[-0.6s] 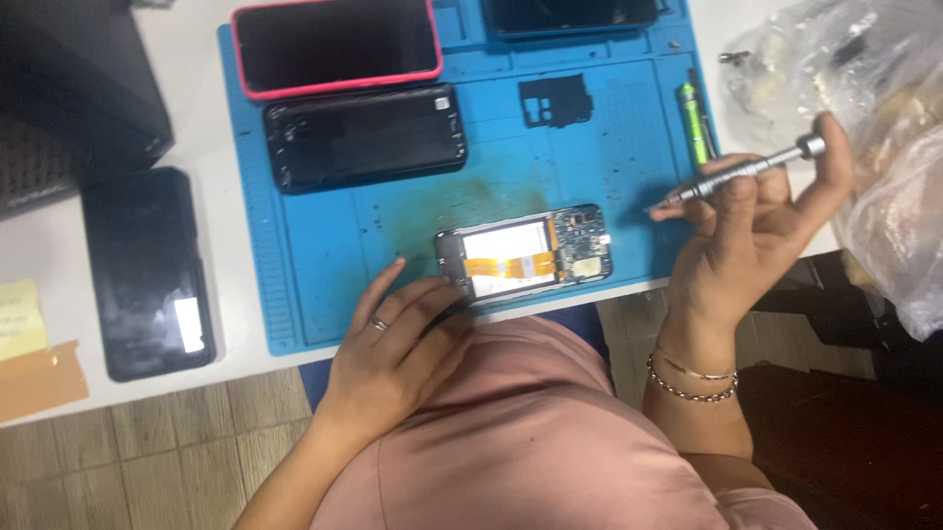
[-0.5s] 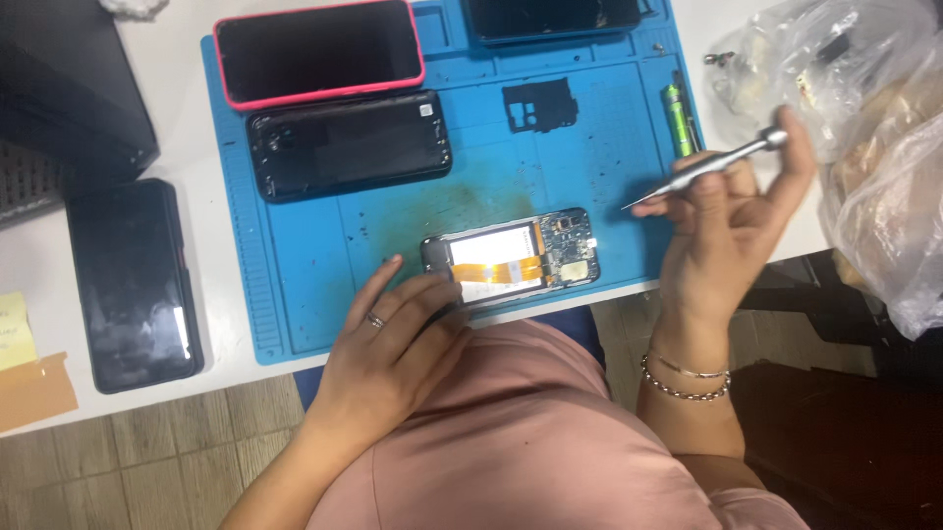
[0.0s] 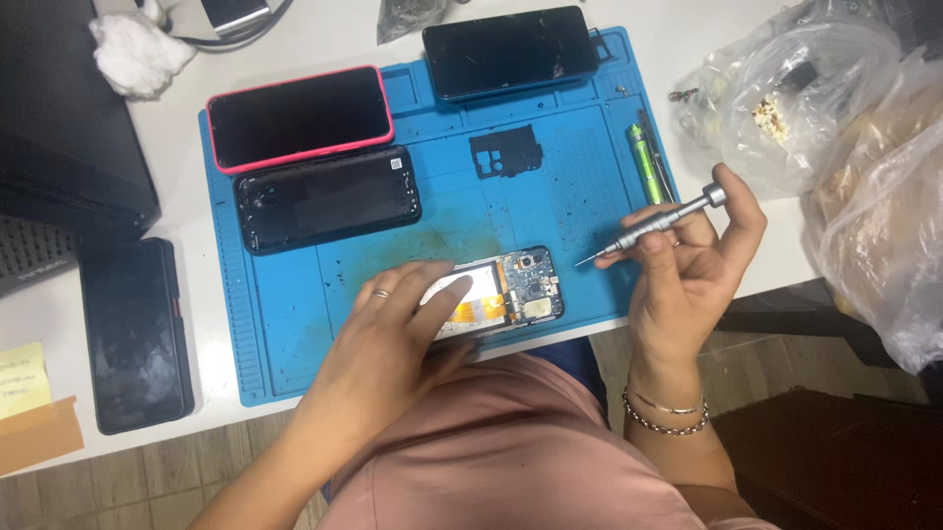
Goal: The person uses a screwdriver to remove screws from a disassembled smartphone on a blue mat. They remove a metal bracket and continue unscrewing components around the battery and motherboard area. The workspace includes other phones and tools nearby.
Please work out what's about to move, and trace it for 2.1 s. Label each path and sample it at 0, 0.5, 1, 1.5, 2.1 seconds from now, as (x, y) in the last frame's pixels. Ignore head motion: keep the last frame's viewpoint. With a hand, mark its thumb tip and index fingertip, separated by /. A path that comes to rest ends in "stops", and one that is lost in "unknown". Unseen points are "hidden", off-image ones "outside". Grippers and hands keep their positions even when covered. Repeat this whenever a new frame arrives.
black motherboard cover bracket: (505, 152) (505, 152) (512, 134) (528, 288) (524, 291)
left hand: (467, 341)/(464, 284) (472, 198)/(464, 182) (477, 139)/(488, 116) (533, 254)/(546, 246) (534, 254)/(544, 249)

